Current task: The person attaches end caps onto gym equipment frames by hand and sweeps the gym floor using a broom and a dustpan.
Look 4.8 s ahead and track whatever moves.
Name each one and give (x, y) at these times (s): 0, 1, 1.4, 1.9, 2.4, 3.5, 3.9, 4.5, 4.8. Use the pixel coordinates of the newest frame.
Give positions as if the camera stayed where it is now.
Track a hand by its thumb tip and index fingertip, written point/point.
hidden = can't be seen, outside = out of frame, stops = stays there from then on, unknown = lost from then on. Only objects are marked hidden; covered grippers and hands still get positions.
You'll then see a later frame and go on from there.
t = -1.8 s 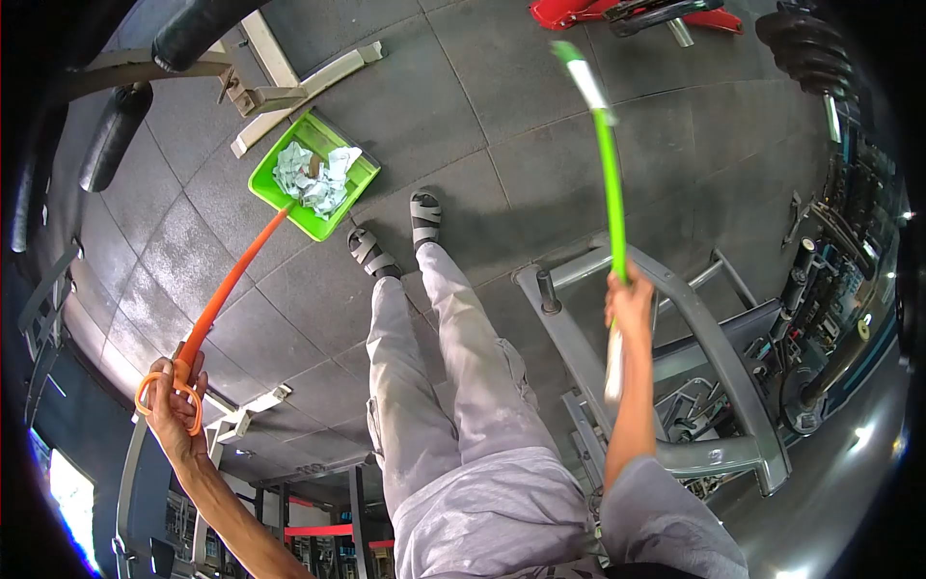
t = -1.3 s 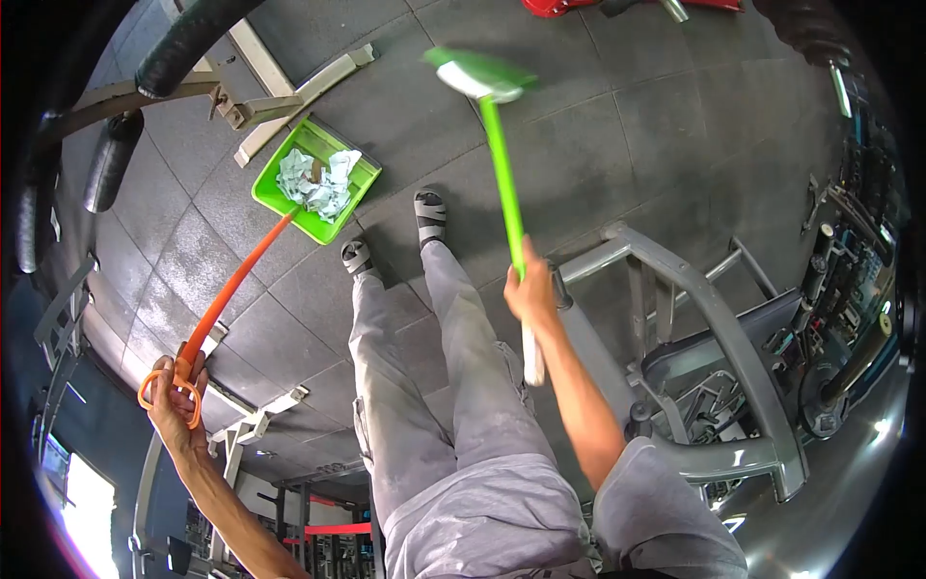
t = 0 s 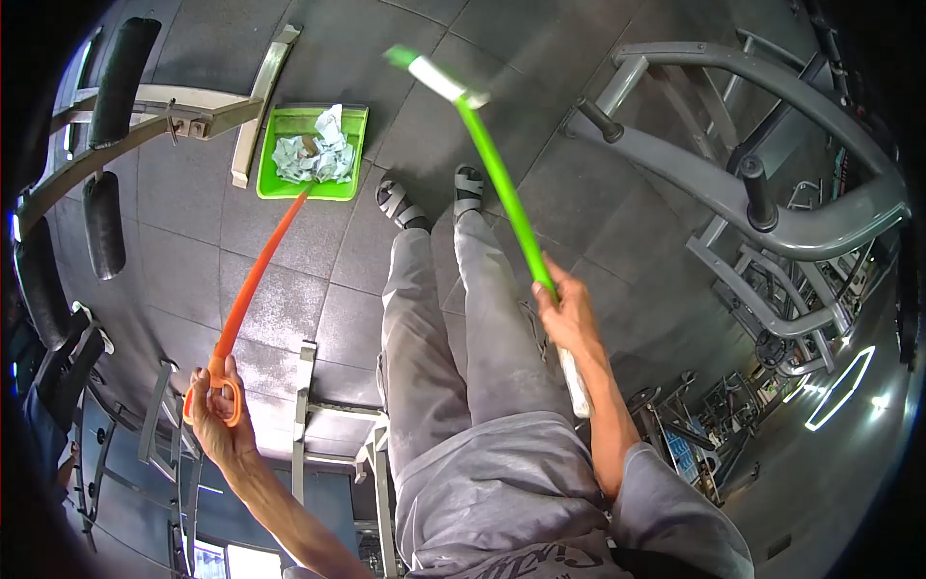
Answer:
green broom: (503, 185) (646, 259) (648, 244) (666, 283) (559, 300) (636, 305) (545, 296) (531, 334) (383, 357)
green dustpan with long orange handle: (310, 168) (367, 199) (471, 232) (521, 231) (542, 237) (538, 265) (487, 303) (270, 350) (248, 350)
left hand: (193, 375)/(202, 372) (205, 365)/(204, 353) (310, 358)/(301, 332) (397, 282)/(362, 264) (466, 256)/(427, 245) (488, 264)/(452, 250) (406, 327)/(367, 297) (199, 440)/(202, 437) (184, 414)/(184, 413)
right hand: (541, 279)/(543, 249) (636, 319)/(642, 305) (662, 292)/(666, 277) (659, 319)/(661, 310) (565, 378)/(569, 359) (622, 360)/(622, 356) (545, 352)/(548, 338) (529, 371)/(528, 371) (392, 410)/(394, 401)

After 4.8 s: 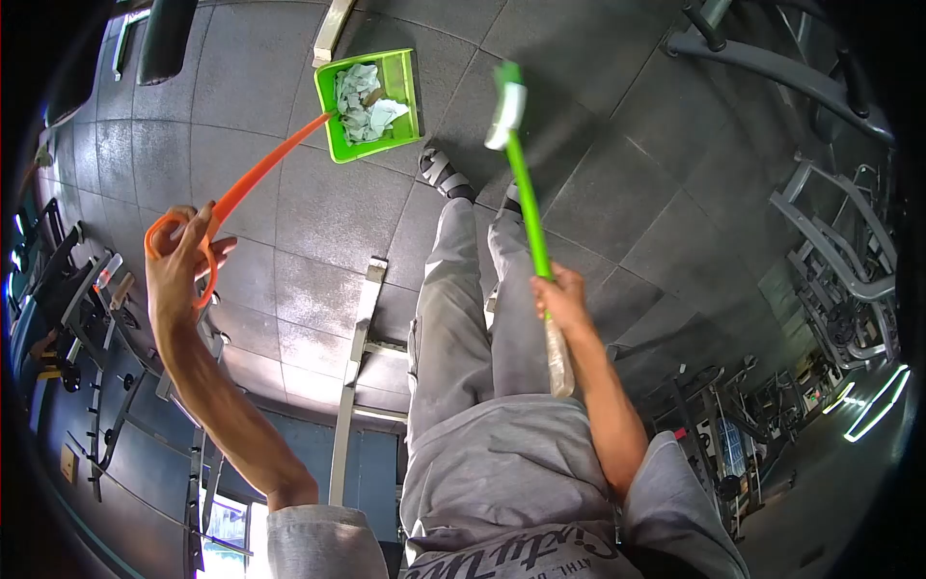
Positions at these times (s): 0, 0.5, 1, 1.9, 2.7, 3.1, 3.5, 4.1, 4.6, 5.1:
green broom: (527, 200) (673, 133) (541, 175) (603, 149) outside (341, 183) (375, 84) (225, 125) (208, 158) (239, 259)
green dustpan with long orange handle: (354, 109) (336, 109) (356, 103) (401, 82) (248, 172) (183, 246) (181, 271) (175, 278) (167, 292) (166, 294)
left hand: (200, 207)/(202, 216) (164, 263)/(171, 258) (168, 229)/(173, 227) (176, 190)/(184, 196) (155, 332)/(169, 325) (151, 356)/(159, 349) (145, 358)/(152, 354) stops
right hand: (532, 278)/(532, 269) (679, 208)/(678, 192) (568, 269)/(573, 241) (612, 245)/(620, 215) (501, 46)/(509, 29) (414, 286)/(401, 241) (411, 145)/(414, 119) (261, 160)/(260, 139) (246, 197)/(238, 168) (293, 336)/(284, 306)

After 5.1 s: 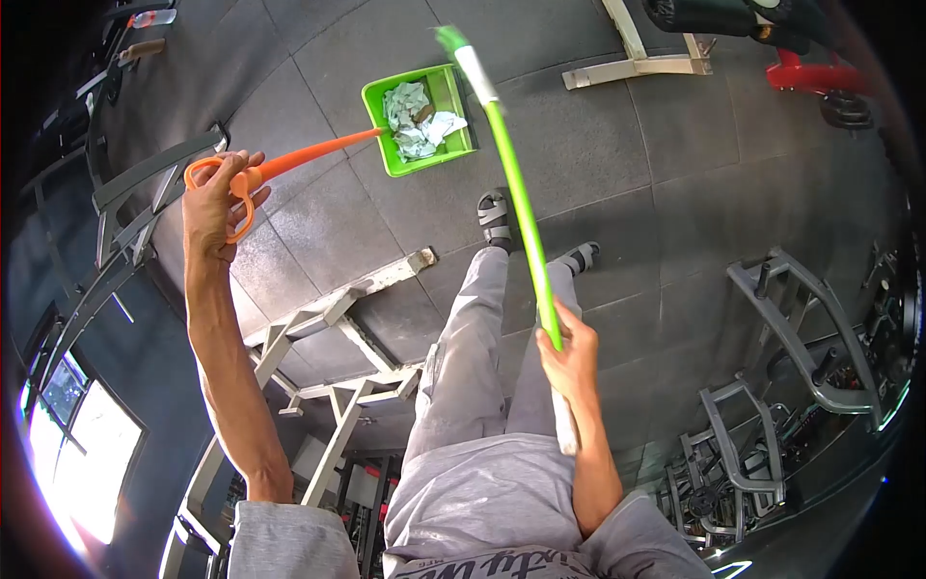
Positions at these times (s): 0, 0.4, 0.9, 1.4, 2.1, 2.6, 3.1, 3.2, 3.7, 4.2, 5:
green broom: (521, 203) (529, 224) (619, 267) (659, 345) (613, 331) (575, 205) outside outside outside outside outside
green dustpan with long orange handle: (405, 124) (374, 125) (327, 150) (352, 58) hidden hidden hidden hidden hidden hidden hidden
left hand: (240, 150)/(241, 153) (251, 157)/(250, 161) (224, 174)/(236, 174) (148, 205)/(155, 208) unknown
right hand: (542, 332)/(554, 298) (533, 321)/(545, 290) (621, 387)/(636, 356) (635, 393)/(633, 396) (587, 356)/(585, 360) (524, 221)/(519, 221) outside outside outside outside outside

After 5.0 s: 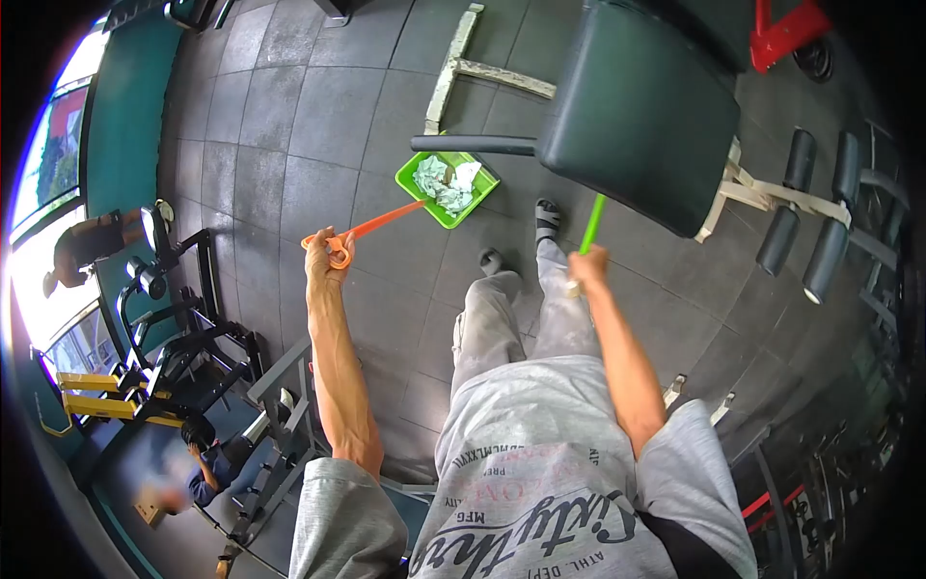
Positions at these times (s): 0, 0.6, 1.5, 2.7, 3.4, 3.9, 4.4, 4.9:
green broom: (593, 224) (584, 217) (350, 144) (303, 68) (336, 63) outside (330, 66) (299, 83)
green dustpan with long orange handle: (438, 191) (345, 171) (295, 160) (271, 80) (266, 81) (262, 80) (252, 89) (233, 138)
left hand: (329, 227)/(330, 232) (257, 220)/(263, 223) (233, 190)/(240, 193) (220, 125)/(224, 130) (220, 126)/(223, 132) (221, 128)/(226, 132) (221, 130)/(223, 135) (216, 164)/(222, 167)
right hand: (580, 254)/(580, 255) (560, 255)/(562, 254) (365, 232)/(386, 203) (312, 82)/(327, 76) (346, 90)/(361, 83) (346, 3)/outside (359, 79)/(356, 66) (324, 108)/(336, 92)

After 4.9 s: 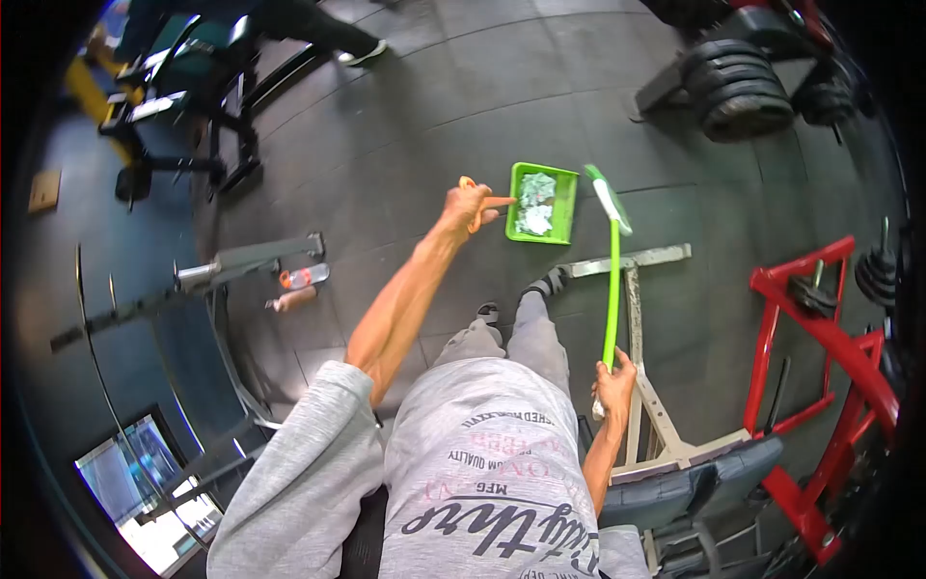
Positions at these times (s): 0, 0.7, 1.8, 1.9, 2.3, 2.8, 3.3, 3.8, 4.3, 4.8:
green broom: (615, 282) (493, 355) (443, 429) (444, 439) (430, 474) (423, 478) (388, 482) (407, 491) (399, 518) (376, 509)
green dustpan with long orange handle: (531, 203) (362, 353) (371, 526) (381, 534) (392, 554) (363, 551) (336, 533) (329, 527) (311, 533) (294, 518)
left hand: (488, 187)/(484, 191) (371, 370)/(369, 362) (378, 544)/(378, 540) (388, 550)/(388, 546) (394, 570)/(394, 563) outside outside/(338, 575) (325, 567)/(323, 562) (307, 560)/(306, 554) (289, 556)/(289, 550)
right hand: (601, 363)/(614, 348) (519, 417)/(532, 402) (472, 444)/(474, 442) (467, 450)/(469, 449) (458, 489)/(459, 488) (455, 505)/(457, 494) (412, 506)/(418, 503) (430, 521)/(435, 512) (411, 539)/(416, 535) (383, 523)/(386, 522)

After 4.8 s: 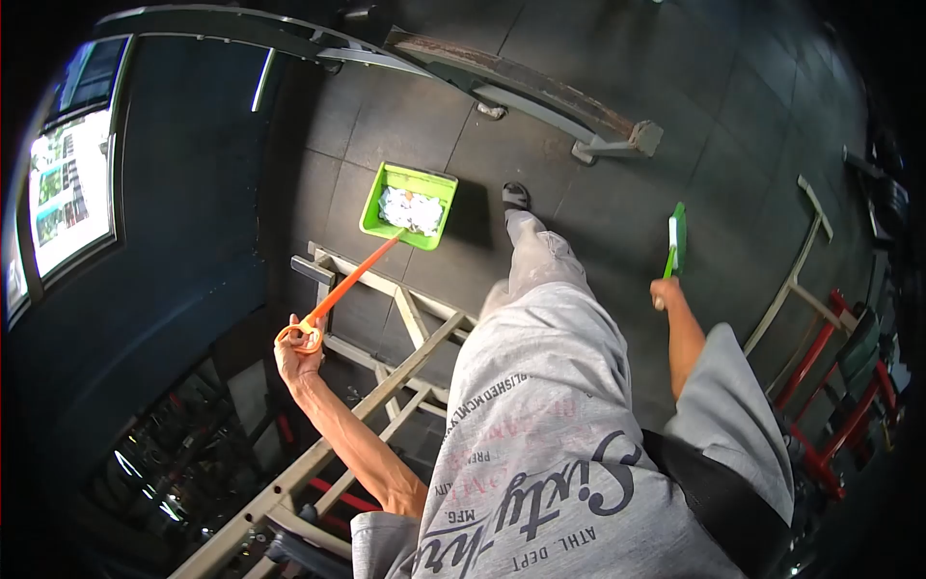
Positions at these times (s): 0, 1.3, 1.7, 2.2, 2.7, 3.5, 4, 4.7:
green broom: (671, 258) (394, 182) (482, 226) (354, 180) (439, 178) (470, 220) (444, 241) (319, 217)
green dustpan with long orange handle: (407, 214) (352, 111) (339, 111) (326, 114) (324, 113) (294, 126) (255, 177) (194, 216)
left hand: (299, 337)/(296, 317) (264, 108)/(270, 101) (270, 91)/(271, 94) (275, 88)/(275, 91) (283, 87)/(283, 89) (223, 150)/(222, 152) (206, 187)/(207, 187) (177, 213)/(178, 216)
right hand: (655, 291)/(655, 291) (358, 236)/(383, 222) (437, 277)/(453, 270) (337, 250)/(355, 231) (406, 220)/(410, 221) (451, 262)/(447, 266) (416, 269)/(429, 271) (323, 246)/(326, 250)

